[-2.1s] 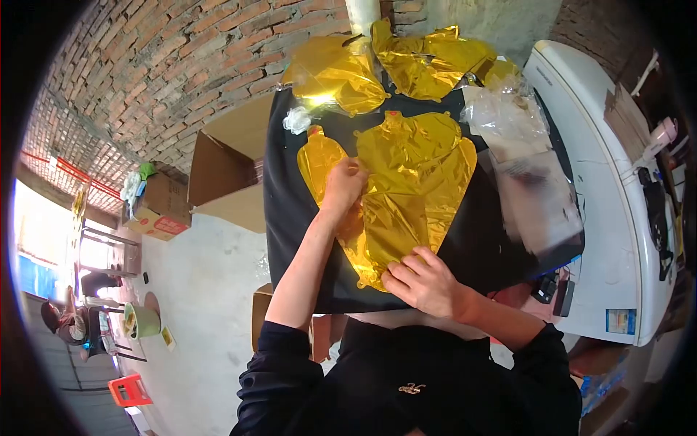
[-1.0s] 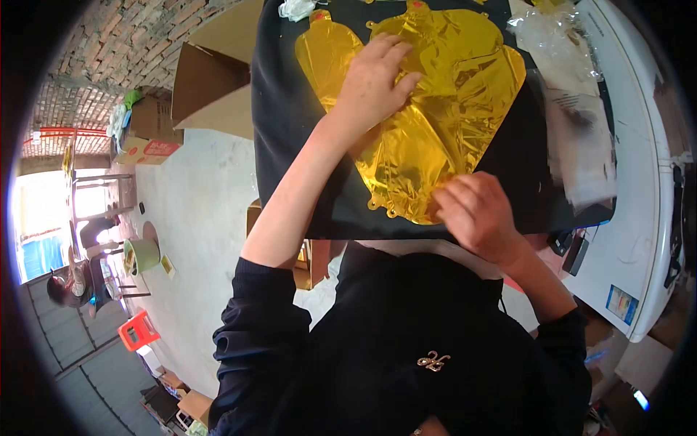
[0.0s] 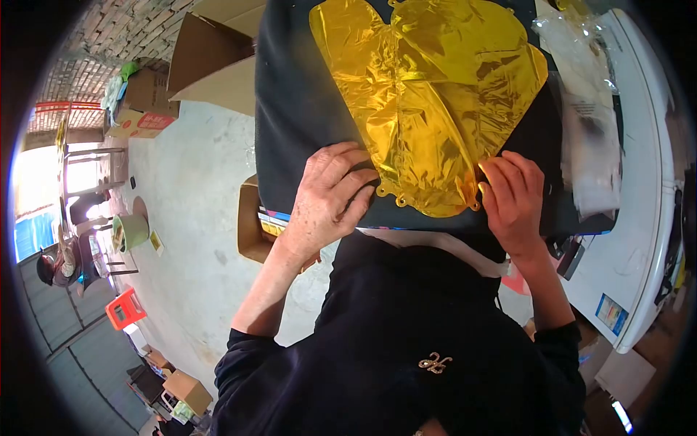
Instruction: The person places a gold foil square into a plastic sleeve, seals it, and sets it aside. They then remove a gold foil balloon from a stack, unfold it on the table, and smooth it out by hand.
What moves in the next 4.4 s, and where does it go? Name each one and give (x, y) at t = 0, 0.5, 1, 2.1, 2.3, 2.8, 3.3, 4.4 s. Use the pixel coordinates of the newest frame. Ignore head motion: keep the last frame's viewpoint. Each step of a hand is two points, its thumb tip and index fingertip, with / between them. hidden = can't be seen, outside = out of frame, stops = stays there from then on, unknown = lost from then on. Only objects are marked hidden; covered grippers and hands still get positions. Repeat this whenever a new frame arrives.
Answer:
gold foil balloon: (452, 98) (446, 100) (452, 97) (465, 87) (462, 80) (465, 83) (487, 83) (487, 83)
left hand: (365, 191)/(374, 175) (365, 193)/(375, 177) (367, 190)/(374, 174) (464, 131)/(462, 83) (459, 132)/(456, 84) (469, 132)/(463, 83) (467, 132)/(453, 71) (465, 107)/(457, 64)
right hand: (487, 183)/(486, 165) (479, 185)/(475, 168) (470, 190)/(470, 170) (465, 158)/(466, 130) (421, 111)/(409, 66) (458, 32)/(456, 2) unknown

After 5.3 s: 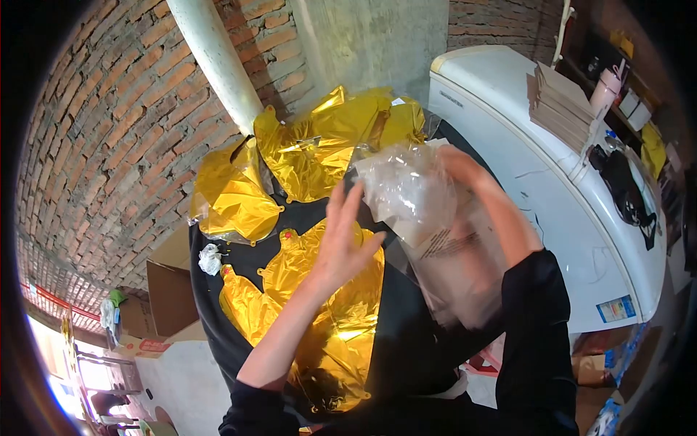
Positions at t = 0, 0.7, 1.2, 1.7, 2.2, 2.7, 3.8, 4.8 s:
gold foil balloon: (403, 126) (396, 131) (397, 130) (396, 130) (391, 125) (377, 117) (327, 58) (155, 175)
left hand: (377, 233)/(360, 182) (397, 186)/(377, 145) (368, 153)/(355, 131) (372, 115)/(363, 97) (366, 109)/(365, 121) (347, 104)/(350, 108) outside (85, 129)/(102, 120)
right hand: (421, 158)/(419, 164) (406, 150)/(408, 146) (391, 101)/(400, 99) (379, 105)/(386, 103) (404, 102)/(405, 96) (399, 132)/(402, 132) (371, 139)/(371, 128) (324, 122)/(323, 102)

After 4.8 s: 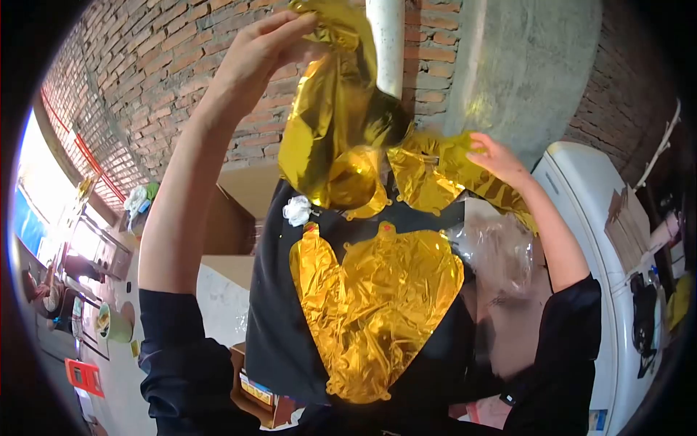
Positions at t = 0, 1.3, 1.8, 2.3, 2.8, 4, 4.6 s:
gold foil balloon: (332, 109) (348, 296) (374, 306) (385, 312) (382, 315) (379, 317) (384, 313)
left hand: (306, 17)/(319, 24) (296, 373)/(302, 368) (321, 379)/(326, 374) (335, 382)/(343, 374) (333, 383)/(337, 373) (313, 383)/(319, 370) (317, 387)/(320, 379)
right hand: (470, 154)/(472, 136) (398, 199)/(399, 199) (425, 220)/(427, 220) (427, 236)/(434, 226) (428, 230)/(434, 216) (430, 227)/(434, 223) (438, 219)/(443, 209)

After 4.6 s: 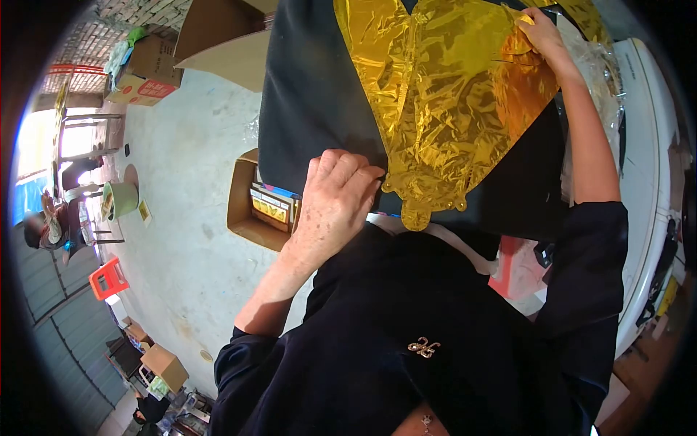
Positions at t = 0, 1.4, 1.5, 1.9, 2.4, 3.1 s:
gold foil balloon: (460, 93) (476, 81) (476, 80) (473, 85) stops
left hand: (370, 186)/(378, 170) (465, 165)/(461, 113) (465, 163)/(461, 114) (463, 166)/(464, 115) (463, 164)/(464, 113) (457, 147)/(453, 98)
right hand: (520, 19)/(525, 13) (433, 79)/(420, 40) (430, 80)/(420, 41) (461, 24)/outside (535, 43)/(540, 41) (523, 31)/(543, 40)

